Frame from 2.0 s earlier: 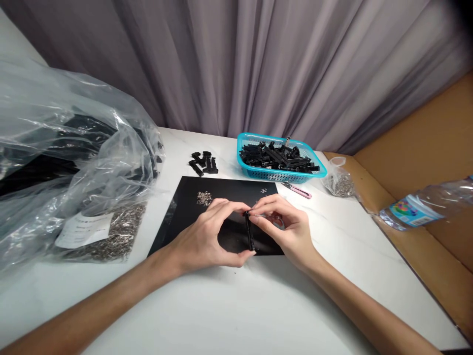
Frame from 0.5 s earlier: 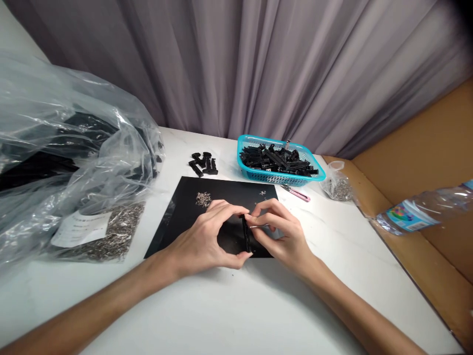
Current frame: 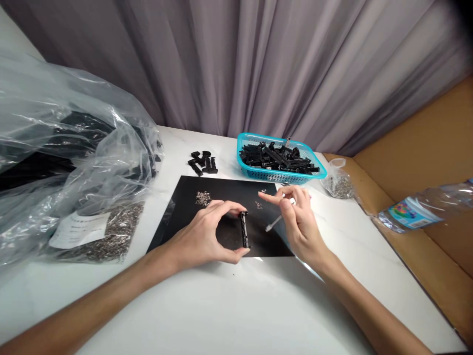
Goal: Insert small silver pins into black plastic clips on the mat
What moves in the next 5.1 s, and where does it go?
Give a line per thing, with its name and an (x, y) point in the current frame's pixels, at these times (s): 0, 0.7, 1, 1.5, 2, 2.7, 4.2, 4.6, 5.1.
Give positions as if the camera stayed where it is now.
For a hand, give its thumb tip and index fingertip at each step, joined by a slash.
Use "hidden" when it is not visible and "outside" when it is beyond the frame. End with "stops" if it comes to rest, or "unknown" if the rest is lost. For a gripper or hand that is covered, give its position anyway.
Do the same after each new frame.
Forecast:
black plastic clip: (244, 230) (246, 236) (247, 235) (246, 238) (247, 238) (195, 170) (220, 194) (224, 208) (233, 214)
small thin metal tool: (274, 223) (256, 217) (257, 217) (254, 221) (255, 221) hidden hidden hidden hidden
left hand: (241, 250)/(245, 213) (245, 255)/(248, 219) (246, 256)/(249, 219) (247, 258)/(248, 222) (247, 256)/(249, 223) (197, 164)/(198, 163) (224, 206)/(216, 181) (223, 224)/(236, 189) (230, 228)/(239, 195)
right hand: (282, 203)/(260, 197) (266, 211)/(258, 216) (267, 211)/(257, 217) (264, 217)/(254, 221) (263, 219)/(253, 222) (237, 223)/(224, 211) (235, 206)/(235, 208) (245, 219)/(243, 219) (243, 227)/(242, 224)

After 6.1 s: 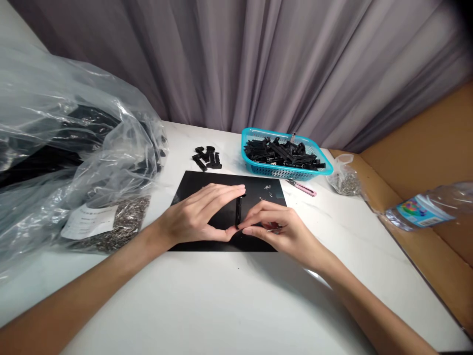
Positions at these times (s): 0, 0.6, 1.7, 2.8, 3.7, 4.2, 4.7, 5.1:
black plastic clip: (239, 211) (241, 218) (240, 212) (237, 208) (240, 202) (284, 149) hidden hidden
left hand: (234, 226)/(249, 197) (236, 224)/(254, 201) (237, 228)/(243, 197) (238, 227)/(241, 194) (236, 209)/(240, 190) (196, 176)/(203, 163) (194, 178)/(195, 167) (193, 178)/(193, 165)
right hand: (246, 230)/(240, 231) (239, 233)/(251, 232) (264, 207)/(254, 222) (293, 192)/(269, 208) (241, 211)/(238, 212) (284, 141)/(288, 138) (198, 168)/(200, 151) (203, 171)/(200, 161)

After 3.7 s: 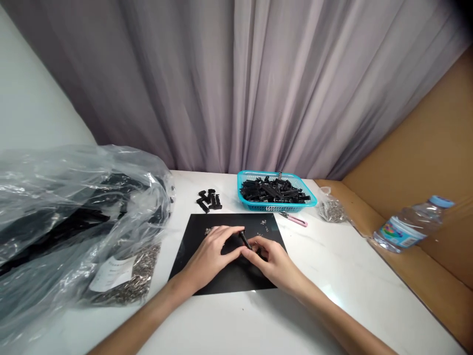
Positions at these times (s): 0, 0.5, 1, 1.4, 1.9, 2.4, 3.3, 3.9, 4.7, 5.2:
black plastic clip: (245, 241) (277, 189) hidden hidden hidden hidden hidden hidden hidden hidden
black plastic clip: hidden hidden hidden hidden hidden (219, 213) (220, 217) (237, 228) (227, 225) (227, 245)
left hand: (241, 247)/(244, 229) (206, 219)/(211, 207) (203, 220)/(204, 210) (203, 220)/(202, 208) (206, 220)/(210, 205) (204, 214)/(207, 211) (207, 214)/(209, 214) (233, 235)/(236, 226) (236, 233)/(236, 220) (240, 232)/(242, 236)
right hand: (246, 249)/(244, 250) (275, 184)/(278, 180) (207, 211)/(208, 195) (211, 212)/(208, 204) (213, 224)/(211, 208) (212, 217)/(217, 202) (232, 220)/(231, 215) (239, 231)/(239, 224) (239, 245)/(235, 248) (251, 247)/(251, 249)

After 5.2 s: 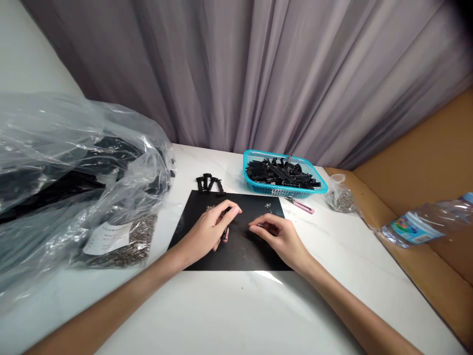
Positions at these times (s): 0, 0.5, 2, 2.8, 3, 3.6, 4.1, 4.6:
black plastic clip: (226, 222) (236, 225) (245, 226) (247, 226) (246, 227) (247, 232) stops
left hand: (242, 210)/(242, 215) (247, 241)/(244, 212) (243, 237)/(250, 211) (243, 234)/(255, 210) (243, 234)/(254, 210) (243, 237)/(258, 216) (247, 239)/(257, 219) (246, 240)/(253, 221)
right hand: (252, 226)/(251, 228) (254, 228)/(256, 230) (253, 237)/(249, 233) (258, 235)/(253, 239) (256, 237)/(252, 243) (254, 243)/(251, 248) (252, 247)/(253, 245) (250, 248)/(251, 249)

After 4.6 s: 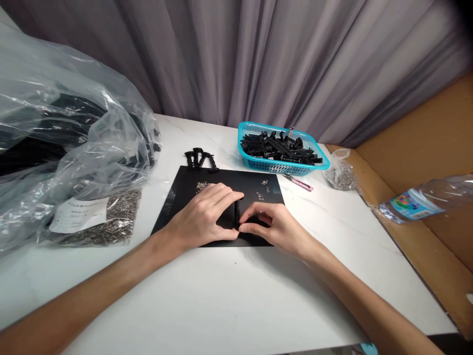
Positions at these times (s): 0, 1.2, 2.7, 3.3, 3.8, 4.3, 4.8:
left hand: (236, 220)/(243, 199) (234, 214)/(242, 188) (240, 222)/(241, 191) (243, 224)/(240, 193) (238, 222)/(238, 194) (242, 227)/(239, 194) (241, 226)/(243, 193)
right hand: (239, 227)/(241, 228) (246, 218)/(242, 222) (265, 198)/(249, 207) (258, 203)/(250, 213) (258, 207)/(245, 219) (267, 198)/(257, 192) (273, 197)/(261, 188)

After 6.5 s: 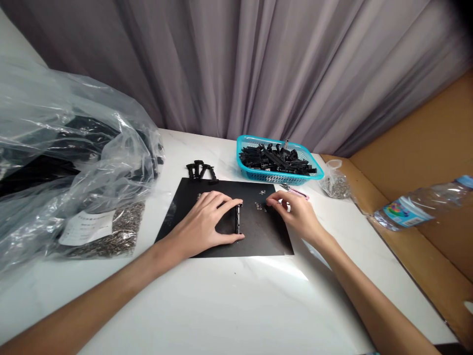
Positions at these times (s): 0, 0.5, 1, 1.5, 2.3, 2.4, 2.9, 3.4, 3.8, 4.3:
small silver pin: hidden (259, 204) (257, 205) (257, 205) (251, 208) (250, 208) hidden hidden hidden hidden
left hand: (242, 235)/(243, 203) (245, 238)/(243, 207) (246, 236)/(248, 207) (247, 238)/(248, 208) (248, 240)/(247, 211) stops
right hand: (271, 201)/(268, 205) (266, 208)/(260, 208) (264, 209)/(257, 210) (265, 209)/(258, 209) (257, 211)/(253, 210) (256, 211)/(252, 211) (248, 210)/(246, 210) (247, 211)/(244, 213) (250, 212)/(246, 214) (251, 212)/(247, 214)

